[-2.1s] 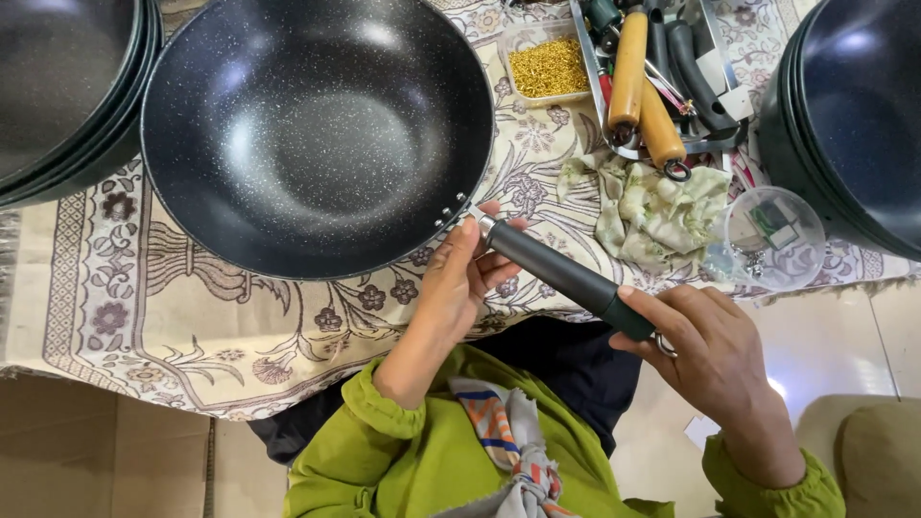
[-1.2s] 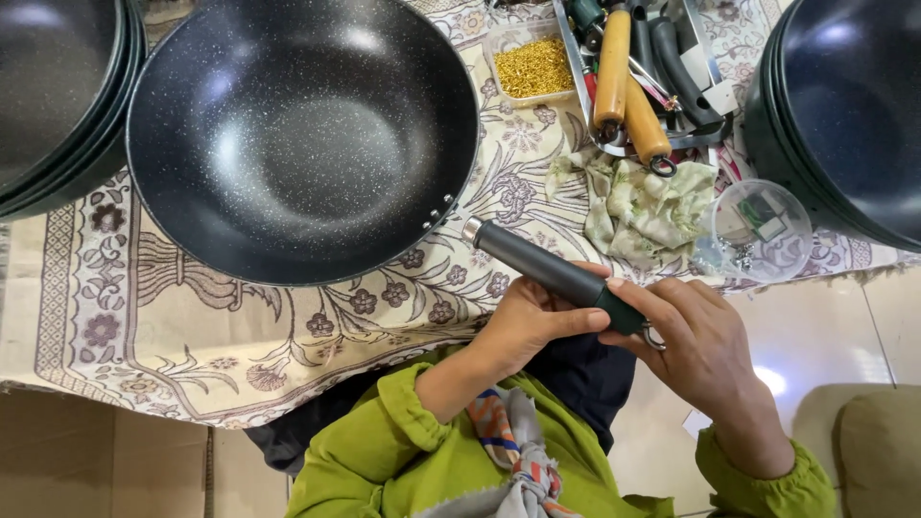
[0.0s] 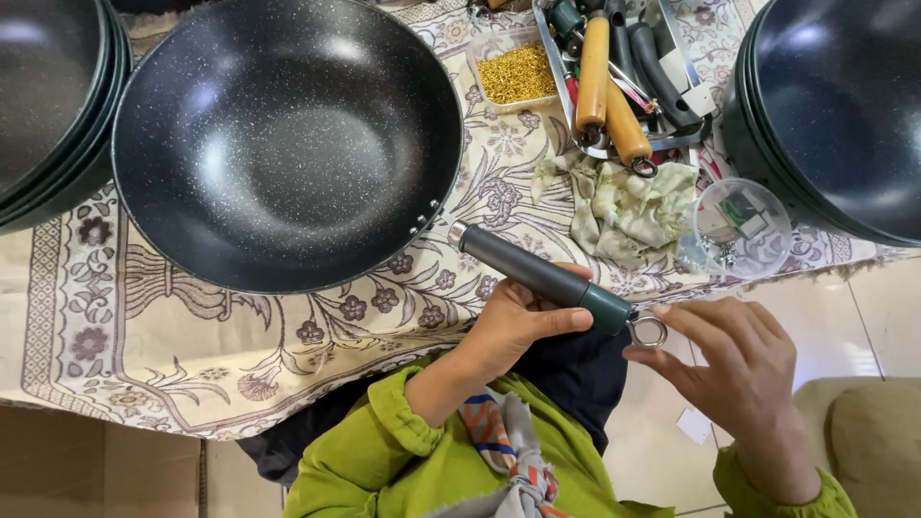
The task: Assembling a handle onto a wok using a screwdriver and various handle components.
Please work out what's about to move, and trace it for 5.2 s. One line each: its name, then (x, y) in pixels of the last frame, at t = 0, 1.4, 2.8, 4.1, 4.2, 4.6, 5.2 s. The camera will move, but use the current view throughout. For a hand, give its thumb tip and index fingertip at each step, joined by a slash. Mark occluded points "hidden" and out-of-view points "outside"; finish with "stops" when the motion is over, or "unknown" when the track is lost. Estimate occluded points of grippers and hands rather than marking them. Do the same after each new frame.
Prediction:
left hand: (588, 318)/(591, 276) (587, 319)/(593, 279) (585, 309)/(586, 270) (590, 310)/(581, 260) stops
right hand: (623, 354)/(663, 310) (642, 346)/(658, 335) (626, 341)/(658, 319) (666, 304)/(652, 305) (678, 353)/(665, 310) (640, 330)/(648, 330) (604, 335)/(627, 305)

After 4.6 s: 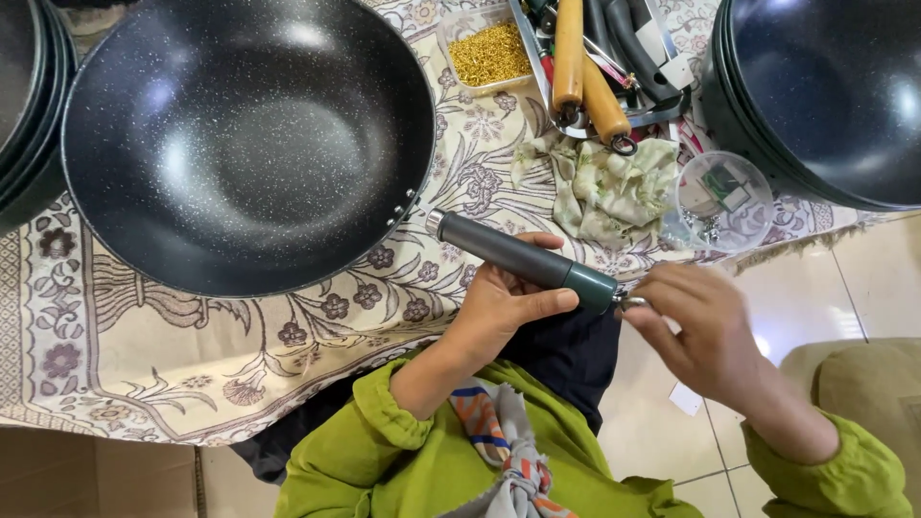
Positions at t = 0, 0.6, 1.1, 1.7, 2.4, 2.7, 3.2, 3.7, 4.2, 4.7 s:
left hand: (572, 298)/(561, 247) (570, 300)/(559, 246) (570, 301)/(559, 245) (570, 303)/(557, 242) (565, 296)/(565, 239) (573, 288)/(564, 241) (575, 287)/(564, 241) (574, 288)/(562, 243) (570, 284)/(560, 240) (571, 279)/(558, 235)
right hand: (624, 316)/(633, 314) (589, 321)/(610, 290) (634, 307)/(626, 318) (580, 318)/(581, 278) (590, 317)/(595, 262) (591, 323)/(601, 257) (634, 282)/(628, 322) (627, 312)/(647, 288) (608, 329)/(647, 270) (632, 273)/(621, 327)

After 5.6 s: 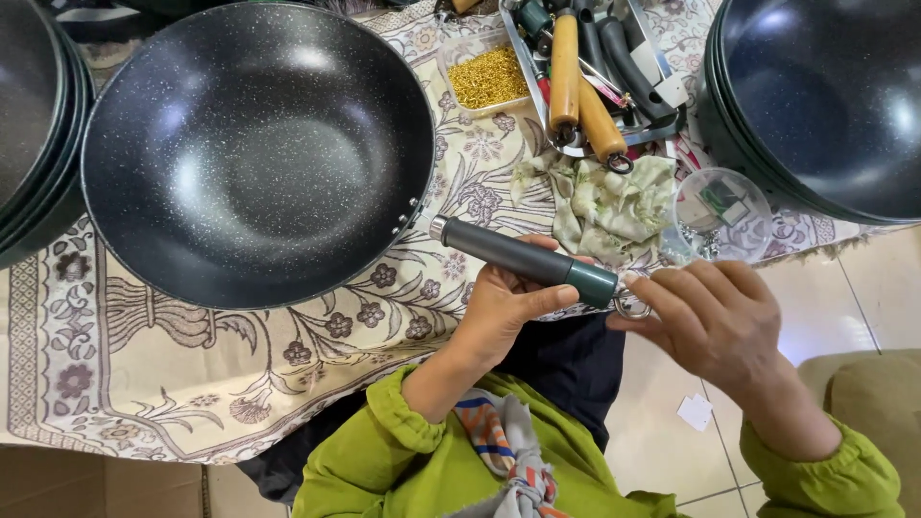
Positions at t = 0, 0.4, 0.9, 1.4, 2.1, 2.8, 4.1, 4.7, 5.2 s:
right hand: (605, 321)/(637, 285) (629, 271)/(619, 324) (627, 292)/(613, 319) (607, 315)/(642, 295) (631, 288)/(626, 312) (636, 283)/(618, 331) (633, 301)/(622, 315) (629, 275)/(619, 338) (617, 287)/(632, 302)

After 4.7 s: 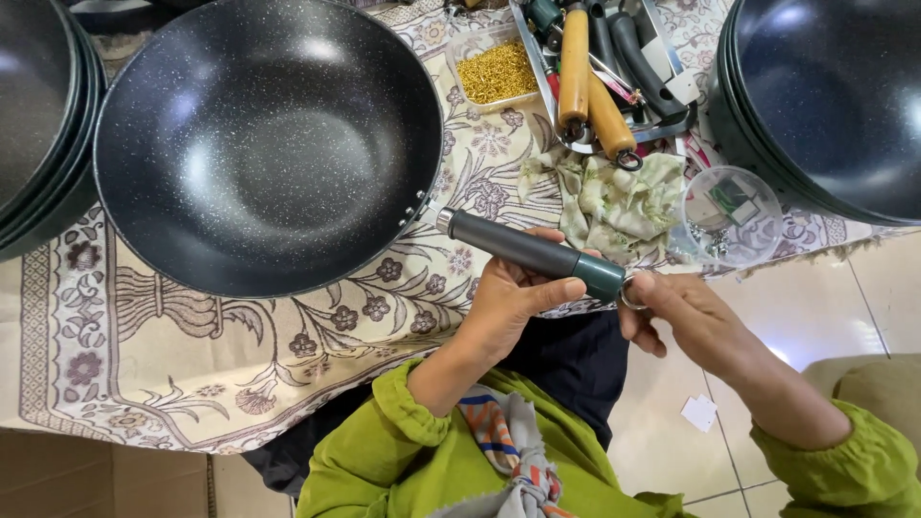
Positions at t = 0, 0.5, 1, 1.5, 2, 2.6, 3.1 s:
left hand: (581, 288)/(563, 241) (580, 290)/(564, 245) (580, 288)/(561, 242) (589, 287)/(568, 236) (589, 289)/(568, 238) (519, 249)/(520, 223) (460, 227)/(478, 208)
right hand: (637, 277)/(626, 340) (625, 288)/(639, 304) (643, 281)/(630, 322) (646, 265)/(629, 327) (644, 267)/(627, 329) (643, 269)/(634, 328) (651, 275)/(630, 322)

